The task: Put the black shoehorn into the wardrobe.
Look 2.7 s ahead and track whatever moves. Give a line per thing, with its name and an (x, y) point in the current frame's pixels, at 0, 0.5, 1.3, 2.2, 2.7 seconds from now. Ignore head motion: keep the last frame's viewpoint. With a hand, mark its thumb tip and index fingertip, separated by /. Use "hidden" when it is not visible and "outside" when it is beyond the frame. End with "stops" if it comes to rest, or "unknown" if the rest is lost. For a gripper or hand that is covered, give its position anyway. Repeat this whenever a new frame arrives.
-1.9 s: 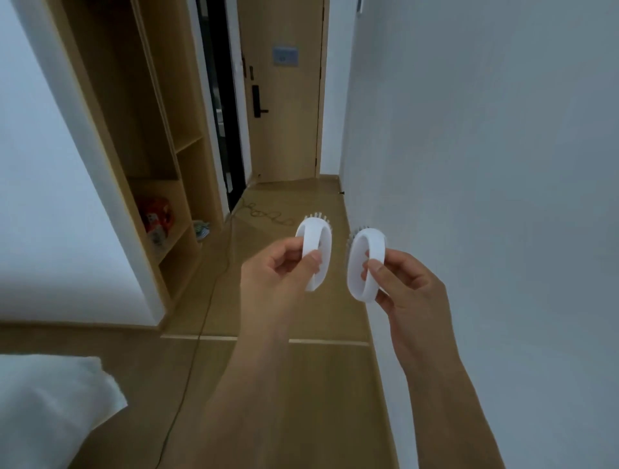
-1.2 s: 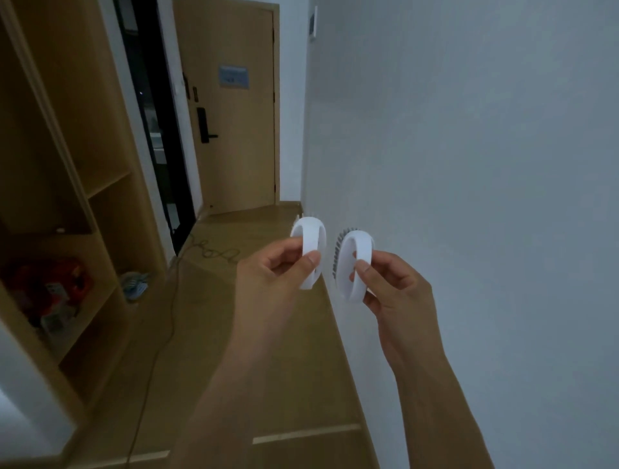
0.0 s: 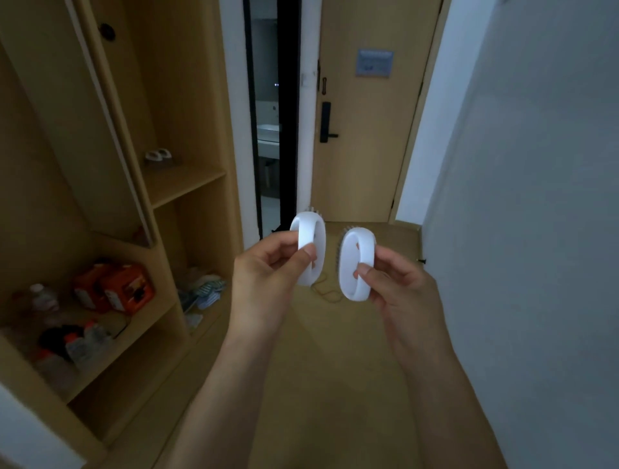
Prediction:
white scrub brush with loop handle: (309, 247) (308, 160) (248, 126) (176, 127) (149, 137)
white scrub brush with loop handle: (356, 263) (337, 173) (267, 137) (194, 130) (165, 135)
left hand: (313, 247)/(314, 234) (313, 164)/(311, 154) (248, 127)/(249, 122) (175, 127)/(174, 124) (150, 136)/(143, 133)
right hand: (359, 270)/(364, 246) (340, 176)/(344, 163) (268, 140)/(268, 130) (193, 133)/(193, 125) (164, 137)/(162, 131)

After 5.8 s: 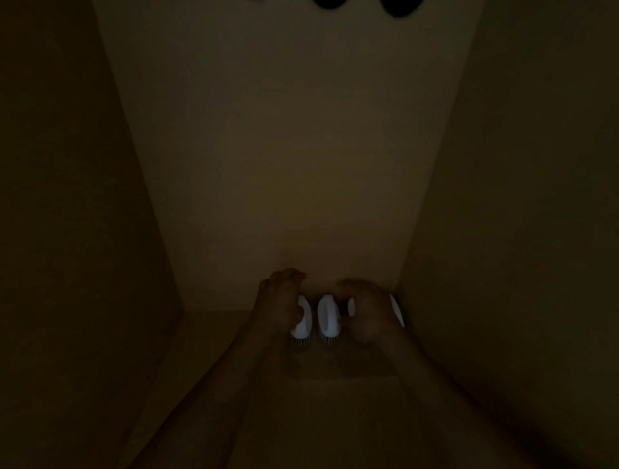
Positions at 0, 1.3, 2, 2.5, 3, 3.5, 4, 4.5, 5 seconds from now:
left hand: (302, 305)/(301, 271) outside unknown
right hand: (341, 312)/(344, 286) outside unknown

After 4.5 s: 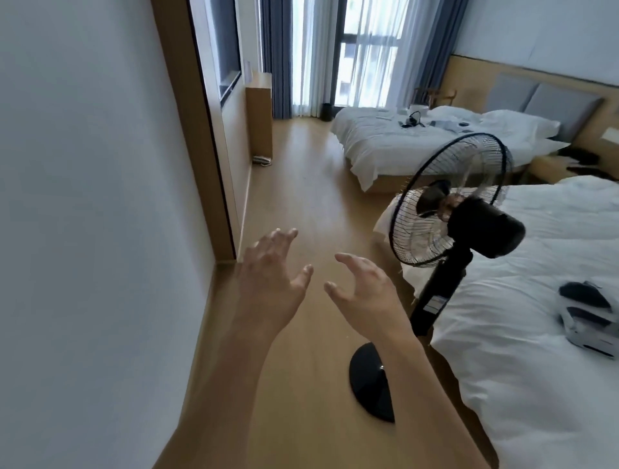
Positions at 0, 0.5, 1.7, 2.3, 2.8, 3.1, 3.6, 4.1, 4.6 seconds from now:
left hand: (311, 264)/(296, 226) (263, 173)/(250, 151) (325, 105)/(325, 95) (349, 90)/(349, 82) (374, 92)/(376, 86) (392, 87)/(395, 81) (416, 94)/(421, 90) (452, 93)/(456, 90) (487, 102)/(494, 98)
right hand: (325, 279)/(334, 251) (271, 181)/(277, 166) (329, 111)/(338, 107) (353, 94)/(360, 92) (377, 96)/(384, 95) (394, 92)/(403, 91) (417, 100)/(426, 100) (451, 99)/(460, 98) (488, 105)/(498, 105)

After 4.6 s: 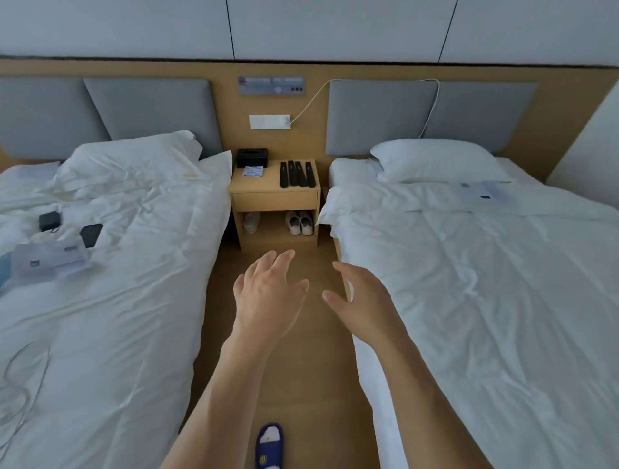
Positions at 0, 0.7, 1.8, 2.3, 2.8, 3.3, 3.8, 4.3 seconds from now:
black shoehorn: (283, 174) (283, 174) (283, 174) (283, 174) (283, 174) (283, 174) (281, 173) (307, 148)
black shoehorn: (309, 174) (309, 174) (309, 174) (309, 174) (309, 174) (309, 173) (311, 173) (334, 146)
left hand: (304, 277)/(289, 245) (284, 172)/(278, 157) (287, 133)/(282, 127) (280, 144)/(278, 141) (283, 169)/(280, 168) (285, 179)/(278, 179) (278, 177)/(276, 178) (296, 153)/(296, 153)
right hand: (326, 288)/(334, 258) (301, 181)/(312, 169) (301, 138)/(305, 132) (296, 142)/(300, 141) (306, 168)/(310, 171) (309, 177)/(313, 176) (312, 176)/(314, 177) (329, 152)/(332, 152)

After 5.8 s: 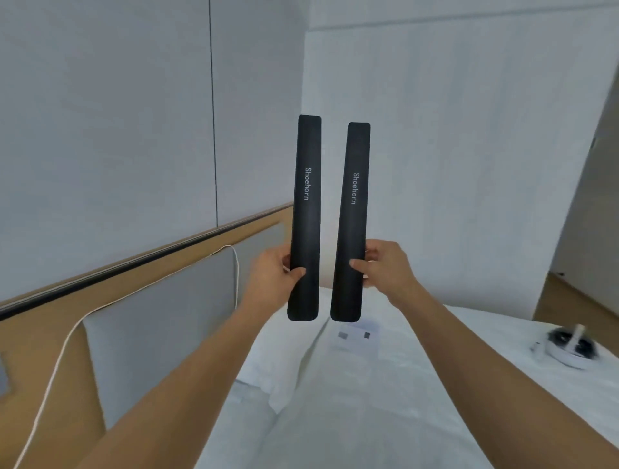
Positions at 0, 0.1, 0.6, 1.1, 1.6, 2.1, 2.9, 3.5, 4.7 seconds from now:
black shoehorn: (306, 219) (339, 223) (588, 251) outside outside outside hidden outside outside
black shoehorn: (352, 222) (387, 225) outside outside outside hidden hidden hidden outside
left hand: (305, 267)/(301, 251) (338, 270)/(331, 252) (576, 308)/(566, 295) outside outside outside unknown
right hand: (351, 263)/(351, 249) (387, 267)/(386, 253) outside outside outside outside unknown

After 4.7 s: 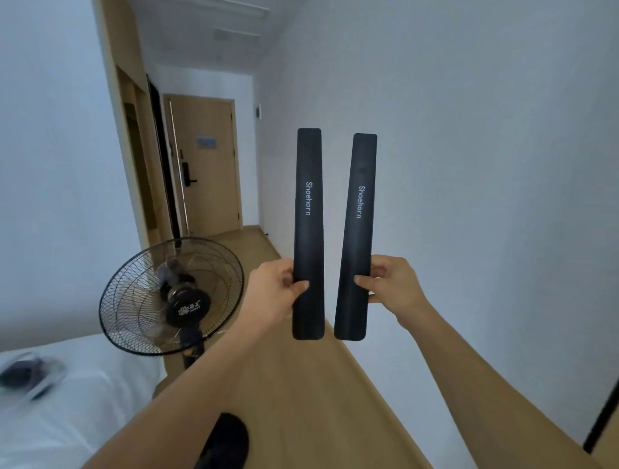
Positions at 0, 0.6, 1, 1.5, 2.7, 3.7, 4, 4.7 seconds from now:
black shoehorn: (309, 234) (329, 201) (320, 192) (302, 183) (261, 169) (241, 163) (231, 165) (206, 162)
black shoehorn: (357, 237) (359, 207) (347, 194) (321, 186) (274, 169) (249, 167) (240, 168) (214, 165)
left hand: (305, 282)/(305, 271) (326, 231)/(326, 227) (318, 214)/(318, 211) (302, 202)/(302, 197) (262, 182)/(261, 180) (242, 174)/(242, 171) (233, 174)/(233, 172) (208, 171)/(207, 169)
right hand: (357, 280)/(354, 266) (360, 232)/(358, 225) (348, 214)/(346, 208) (322, 201)/(320, 197) (275, 180)/(274, 176) (250, 175)/(249, 172) (241, 175)/(240, 172) (216, 172)/(215, 169)

